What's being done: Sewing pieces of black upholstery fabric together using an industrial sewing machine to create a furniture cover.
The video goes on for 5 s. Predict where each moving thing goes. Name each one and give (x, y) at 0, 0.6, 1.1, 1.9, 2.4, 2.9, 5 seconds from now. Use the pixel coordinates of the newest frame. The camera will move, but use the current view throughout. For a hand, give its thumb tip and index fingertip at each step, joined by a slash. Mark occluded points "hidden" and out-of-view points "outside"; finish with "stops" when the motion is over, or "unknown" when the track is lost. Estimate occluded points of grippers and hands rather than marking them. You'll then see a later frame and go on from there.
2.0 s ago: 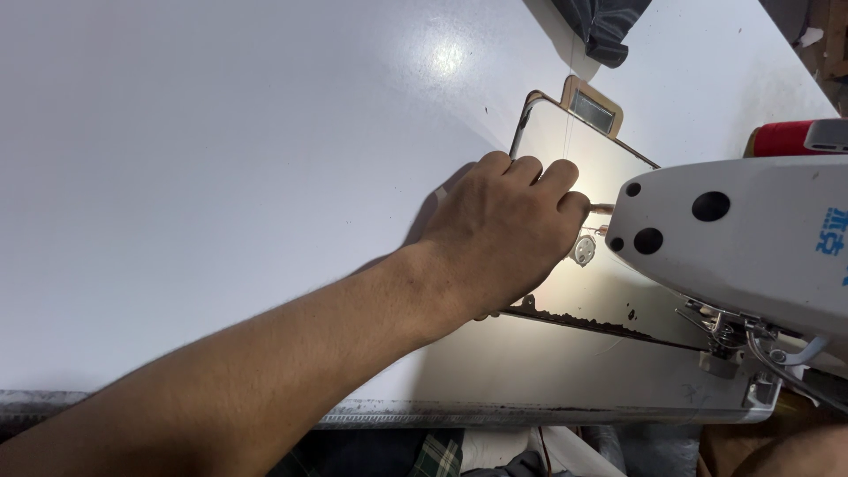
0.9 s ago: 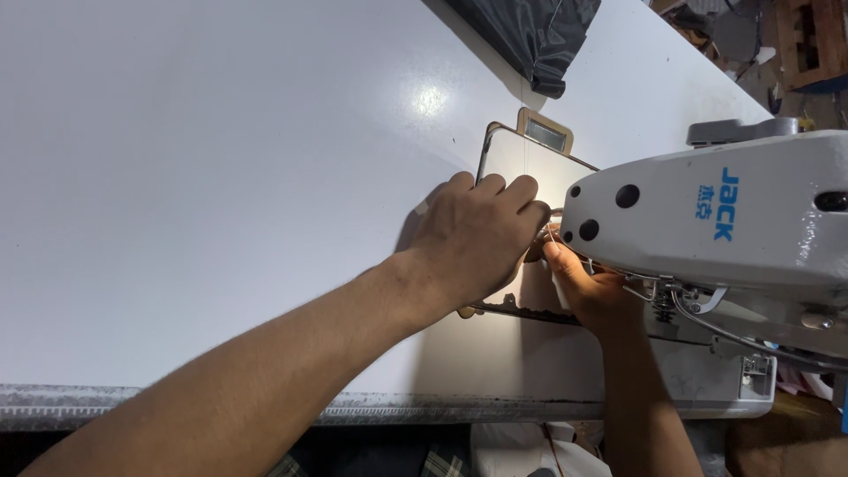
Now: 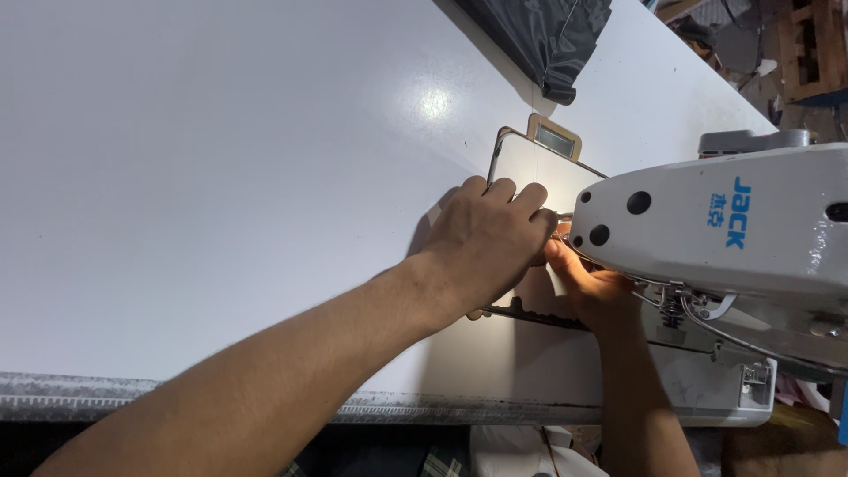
left hand: (531, 242)/(510, 237) outside outside outside unknown
right hand: (547, 242)/(553, 236) (566, 334)/(571, 328) unknown

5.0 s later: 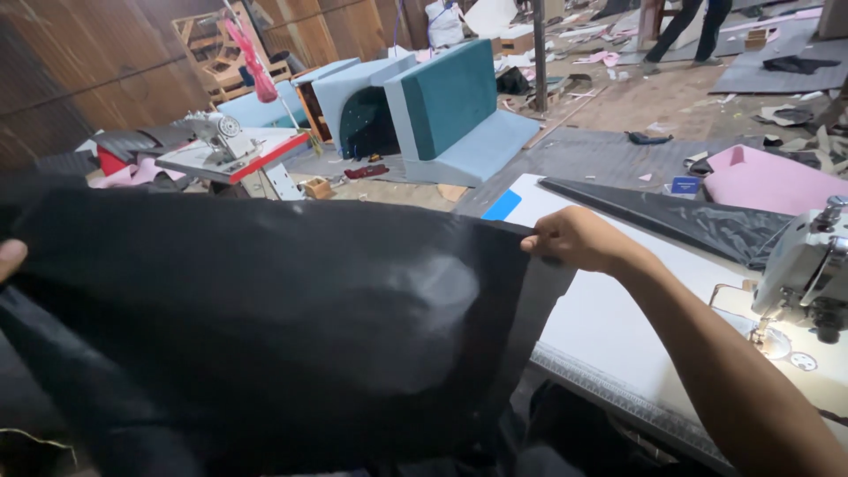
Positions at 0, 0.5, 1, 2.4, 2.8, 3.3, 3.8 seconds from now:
black fabric sheet: (278, 331) (270, 333) (430, 386) (365, 315) (320, 300) (394, 431) (439, 394)
right hand: (524, 247)/(543, 254) (512, 260)/(515, 263) (468, 315)/(480, 314) (533, 257)/(535, 253) (542, 219)/(535, 208) (446, 327)/(444, 321) (555, 268)/(543, 261)

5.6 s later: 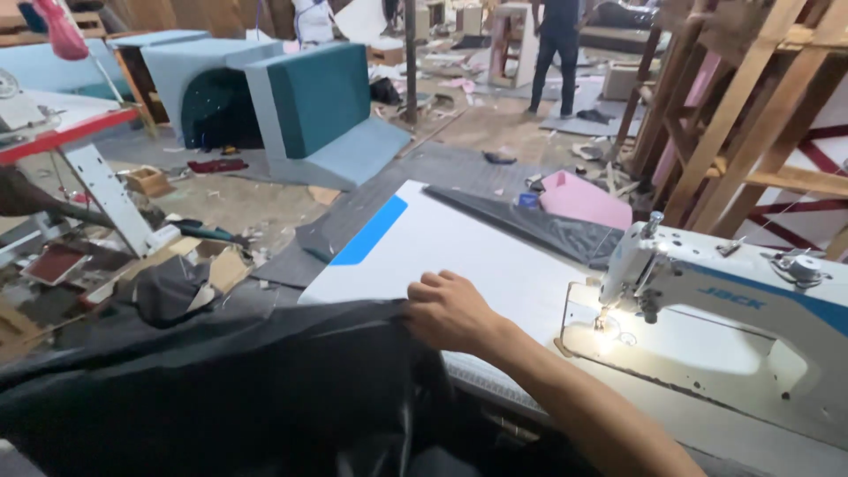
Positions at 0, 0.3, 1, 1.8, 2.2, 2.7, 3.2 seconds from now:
black fabric sheet: (238, 391) (219, 371) (211, 366) (171, 383) (200, 359) (193, 392) (188, 421)
right hand: (410, 325)/(415, 319) (416, 302)/(413, 292) (418, 306)/(426, 304) (408, 337)/(412, 335) (430, 303)/(439, 310) outside/(312, 441) (401, 354)/(402, 350)

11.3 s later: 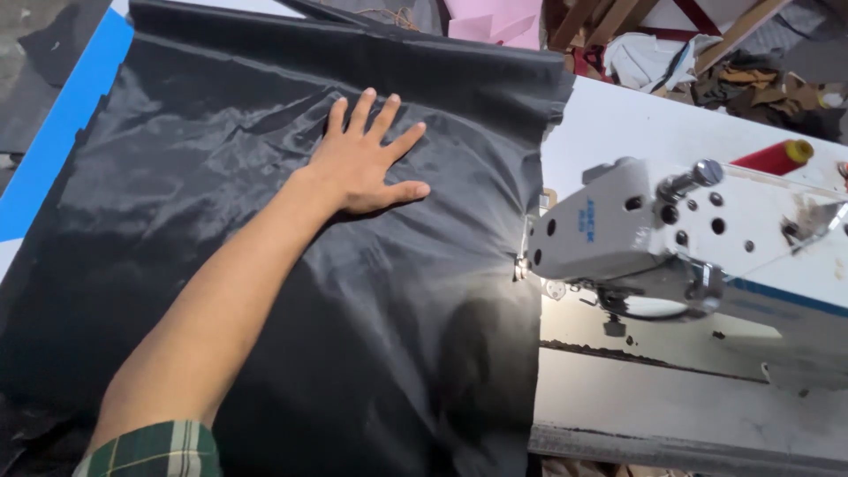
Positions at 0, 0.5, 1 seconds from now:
black fabric sheet: (311, 258) (305, 267) (292, 246)
left hand: (424, 192)/(418, 126) (424, 181)/(420, 119) (470, 215)/(448, 136)

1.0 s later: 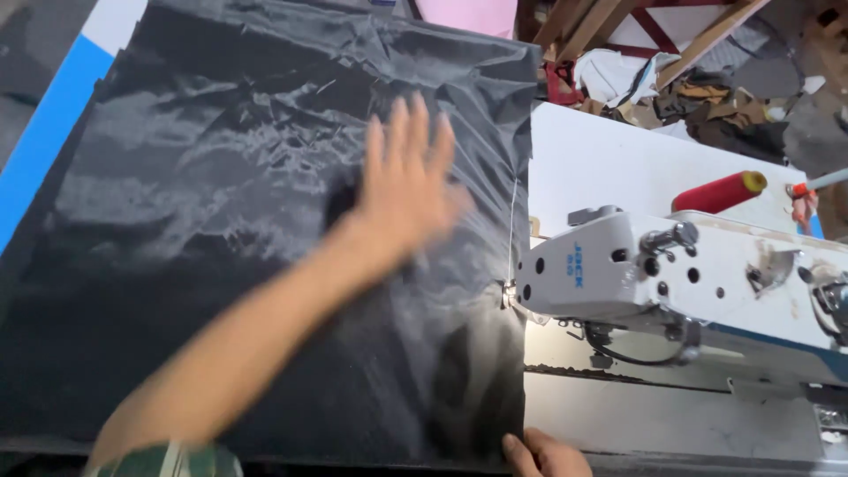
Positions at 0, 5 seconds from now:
black fabric sheet: (292, 245) (263, 338)
left hand: (468, 210)/(446, 134) (225, 446)/(174, 432)
right hand: (506, 431)/(515, 440) outside

